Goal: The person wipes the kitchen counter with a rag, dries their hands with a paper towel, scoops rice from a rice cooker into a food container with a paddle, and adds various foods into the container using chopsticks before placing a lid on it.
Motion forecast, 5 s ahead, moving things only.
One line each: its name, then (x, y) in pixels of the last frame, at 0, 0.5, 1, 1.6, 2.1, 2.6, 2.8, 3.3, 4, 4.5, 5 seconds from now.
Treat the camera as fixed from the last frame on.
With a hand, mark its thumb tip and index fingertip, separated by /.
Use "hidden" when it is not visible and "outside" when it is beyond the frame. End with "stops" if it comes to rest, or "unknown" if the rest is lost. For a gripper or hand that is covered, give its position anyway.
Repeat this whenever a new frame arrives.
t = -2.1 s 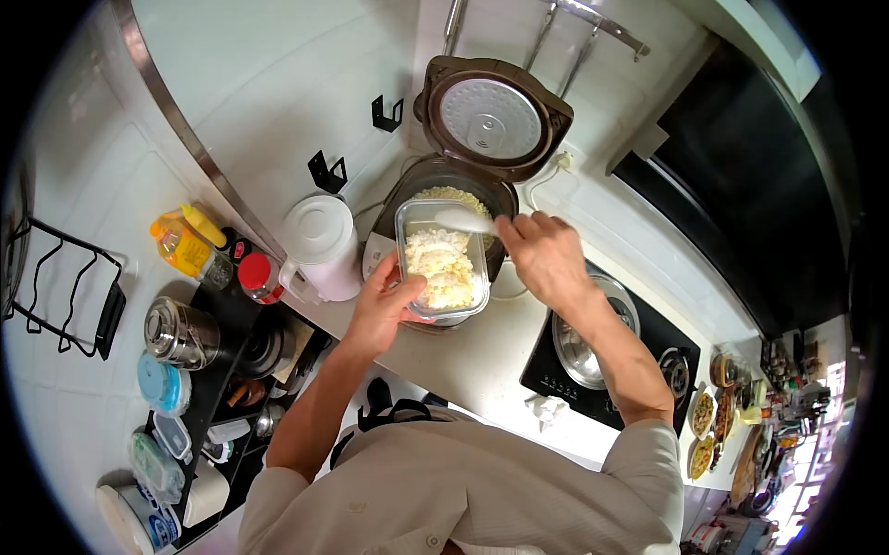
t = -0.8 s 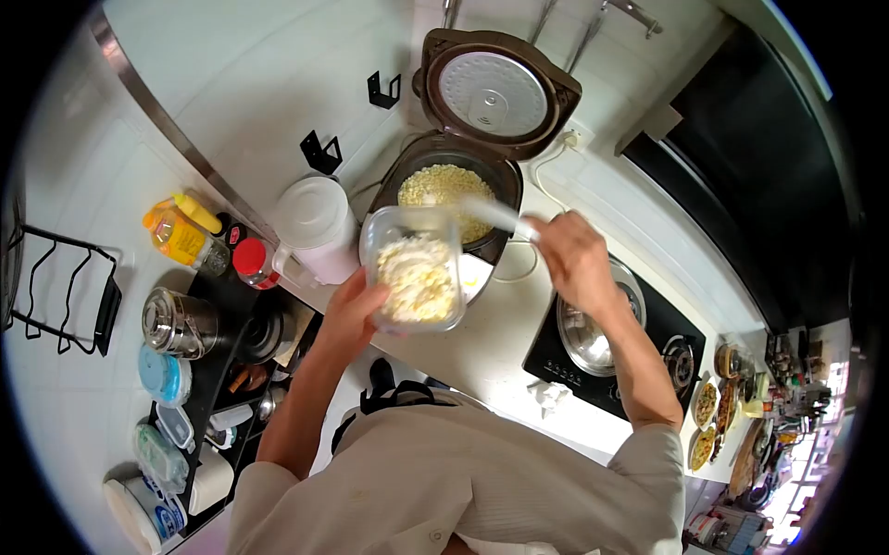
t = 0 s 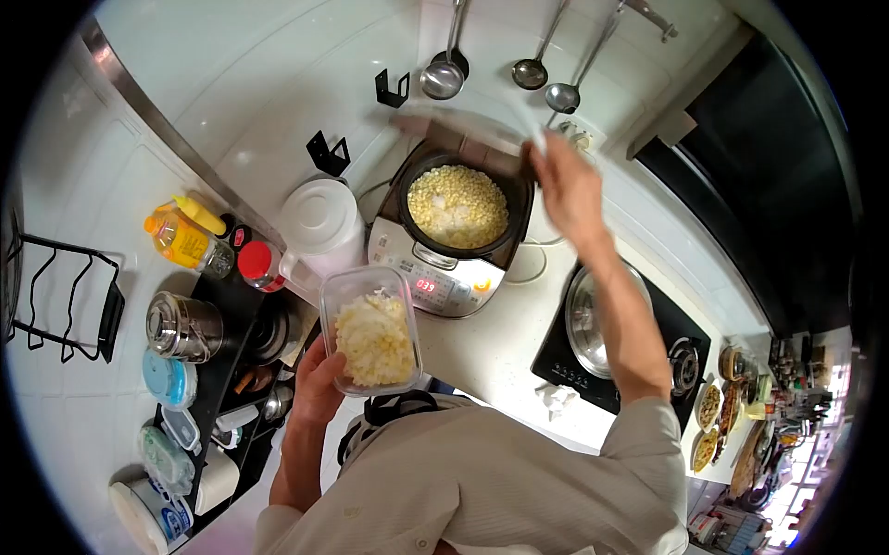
clear glass food container: (371, 330) (376, 325) (410, 322) (507, 394) (557, 479) (646, 522) (661, 515) (672, 477) (696, 467) (702, 469) (704, 464)
white rice paddle: (535, 130) (458, 240) (466, 177) (475, 181) (475, 181) (475, 181) (475, 181) (475, 181) hidden hidden hidden
hinged rice cooker lid: (465, 142) (459, 190) stops
left hand: (338, 355)/(349, 323) (345, 352)/(353, 317) (381, 349)/(385, 315) (474, 392)/(492, 369) (547, 478)/(559, 463) (638, 523)/(646, 509) (657, 515)/(662, 502) (672, 476)/(671, 466) (695, 476)/(692, 464) (703, 478)/(697, 467) (704, 472)/(699, 462)
right hand: (535, 156)/(537, 140) (488, 251)/(482, 230) (479, 200)/(495, 179) (508, 470)/(507, 457) (466, 534)/(466, 530) (554, 550)/(552, 546) (565, 546)/(563, 542) (631, 532)/(628, 531) (730, 437)/(731, 436) stops

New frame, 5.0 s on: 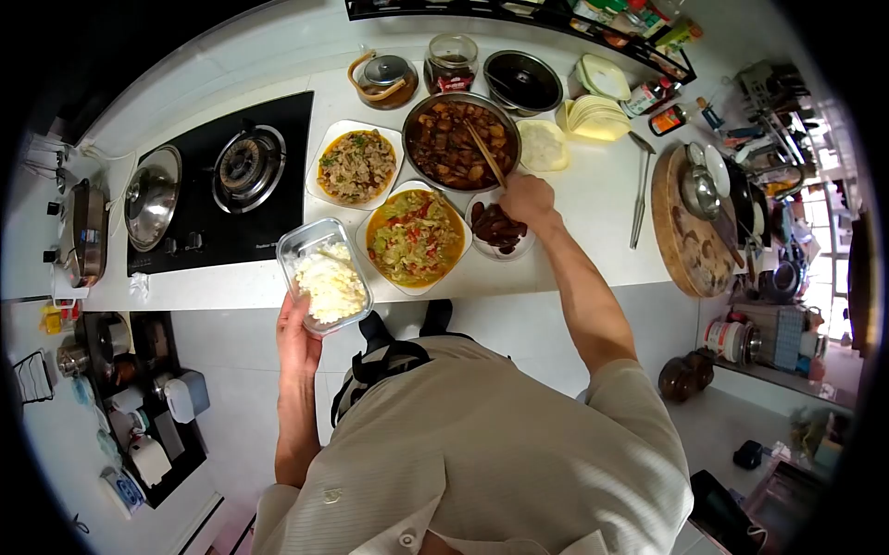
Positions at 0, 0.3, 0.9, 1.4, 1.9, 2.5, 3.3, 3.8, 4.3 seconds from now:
clear glass food container: (325, 275) (321, 269) (327, 274) (326, 274) (308, 265) (299, 260) (316, 238) stops
pair of wooden chopsticks: (486, 153) (506, 156) (489, 128) (485, 127) (373, 158) (384, 170) (389, 159) (351, 207) (385, 173)
left hand: (304, 295)/(307, 276) (301, 289)/(304, 268) (308, 298)/(305, 277) (307, 297)/(306, 276) (290, 286)/(292, 266) (281, 281)/(284, 262) (296, 257)/(299, 238) stops
right hand: (508, 194)/(515, 189) (538, 183)/(542, 181) (477, 126)/(481, 121) (496, 120)/(494, 121) (403, 144)/(394, 143) (412, 155)/(404, 158) (427, 147)/(418, 148) (376, 186)/(366, 188) (409, 158)/(399, 162)

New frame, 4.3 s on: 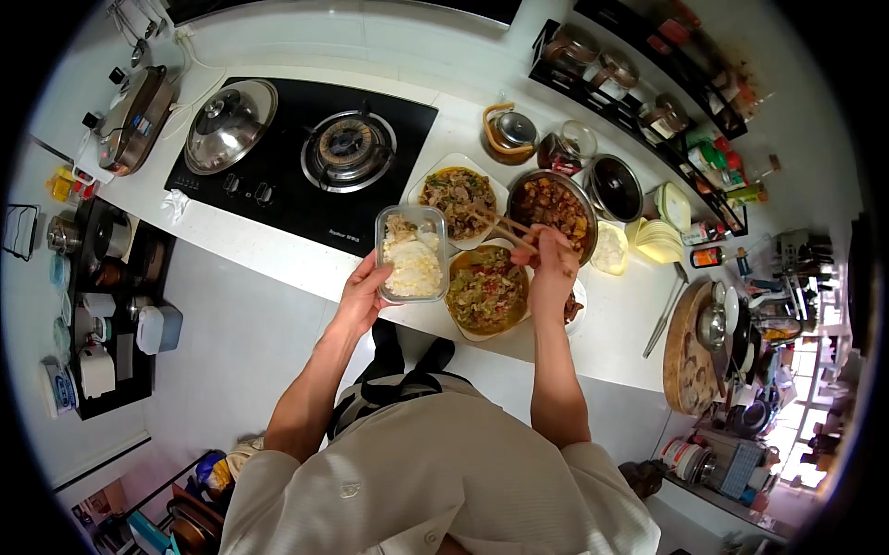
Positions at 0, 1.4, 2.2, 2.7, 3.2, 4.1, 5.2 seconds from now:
pair of wooden chopsticks: (506, 229) (491, 226) (509, 217) (469, 246) (480, 255) (476, 209) (514, 204)
right hand: (546, 232)/(530, 228) (524, 227)/(514, 226) (543, 224)/(534, 221) (513, 241)/(500, 238) (523, 250)/(507, 249) (508, 204)/(499, 205) (557, 216)/(547, 213)

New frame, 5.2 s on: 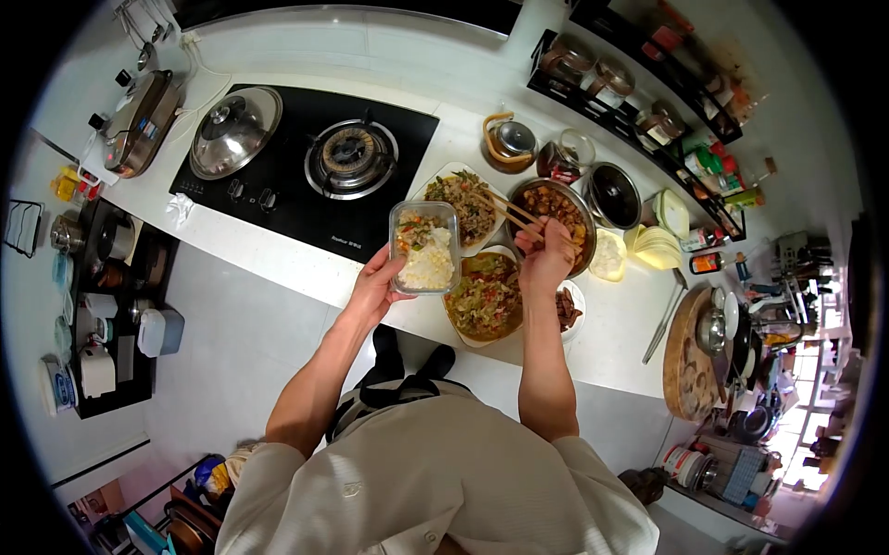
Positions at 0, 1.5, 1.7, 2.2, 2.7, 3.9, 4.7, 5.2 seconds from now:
clear glass food container: (425, 248) (431, 269) (422, 273) (397, 312) (412, 325) (430, 342) (444, 337) (449, 334)
pair of wooden chopsticks: (513, 211) (489, 298) (507, 294) (552, 319) (528, 335) (533, 323) (558, 322) (568, 322)
left hand: (402, 257)/(405, 239) (410, 285)/(413, 265) (401, 289)/(402, 269) (380, 329)/(380, 309) (390, 341)/(394, 321) (409, 358)/(410, 336) (425, 356)/(424, 333) (430, 352)/(429, 329)
right hand: (554, 222)/(544, 220) (523, 307)/(509, 300) (542, 297)/(525, 290) (588, 319)/(575, 314) (560, 347)/(551, 336) (557, 327)/(549, 326) (581, 323)/(571, 322) (593, 322)/(583, 317)

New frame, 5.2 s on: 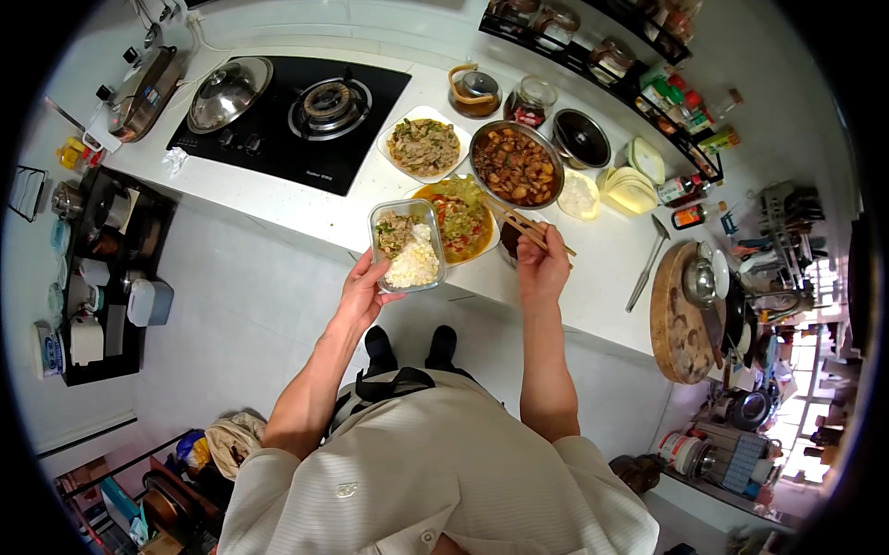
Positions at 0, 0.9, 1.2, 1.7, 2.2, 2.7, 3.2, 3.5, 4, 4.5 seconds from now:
clear glass food container: (407, 246) (402, 243) (383, 243) (381, 248) (388, 249) (397, 247) (398, 241) (398, 240) (407, 239) (407, 241)
pair of wooden chopsticks: (528, 230) (469, 241) (503, 237) (491, 239) (494, 239) (513, 238) (526, 232) (532, 229) (487, 226) (459, 277)
left hand: (386, 260)/(388, 244) (380, 258)/(384, 240) (362, 259)/(367, 244) (360, 264)/(364, 248) (368, 263)/(370, 248) (375, 260)/(377, 244) (376, 255)/(379, 239) (377, 254)/(380, 238) (385, 256)/(387, 237) (385, 257)/(389, 237)
right hand: (554, 229)/(543, 225) (504, 249)/(494, 244) (536, 239)/(525, 232) (517, 237)/(509, 235) (526, 244)/(516, 243) (539, 238)/(527, 239) (548, 230)/(537, 230) (554, 227)/(544, 226) (529, 229)/(517, 225) (462, 280)/(459, 270)

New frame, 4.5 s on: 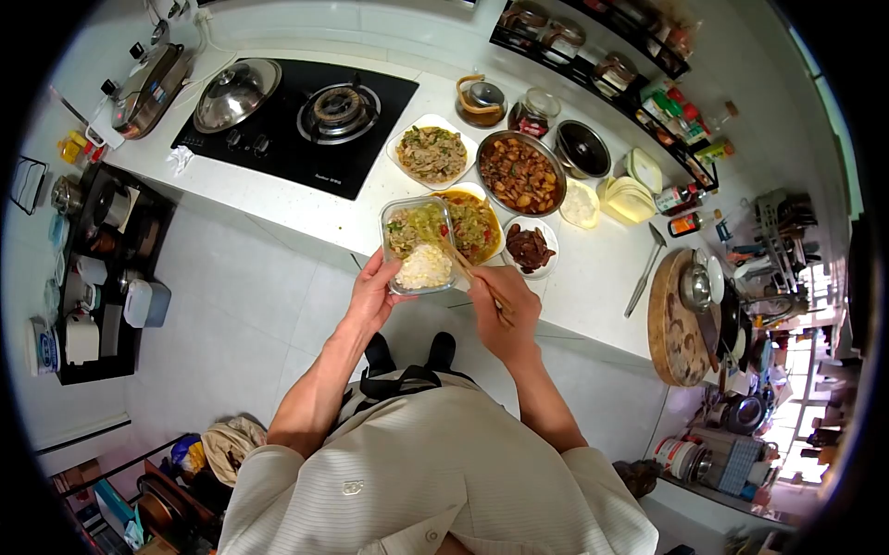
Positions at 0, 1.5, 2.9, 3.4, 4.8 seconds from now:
clear glass food container: (418, 244) (453, 237) (500, 229) (502, 215) (490, 223)
pair of wooden chopsticks: (475, 277) (563, 196) (541, 166) (554, 159) (567, 181)
braised pork piece: hidden hidden hidden (514, 147) (498, 226)
left hand: (398, 259)/(400, 241) (433, 251)/(435, 237) (492, 248)/(480, 235) (494, 230)/(481, 216) (483, 239)/(472, 227)
right hand: (478, 281)/(476, 272) (584, 209)/(576, 202) (567, 161)/(561, 163) (591, 164)/(584, 164) (601, 182)/(590, 183)

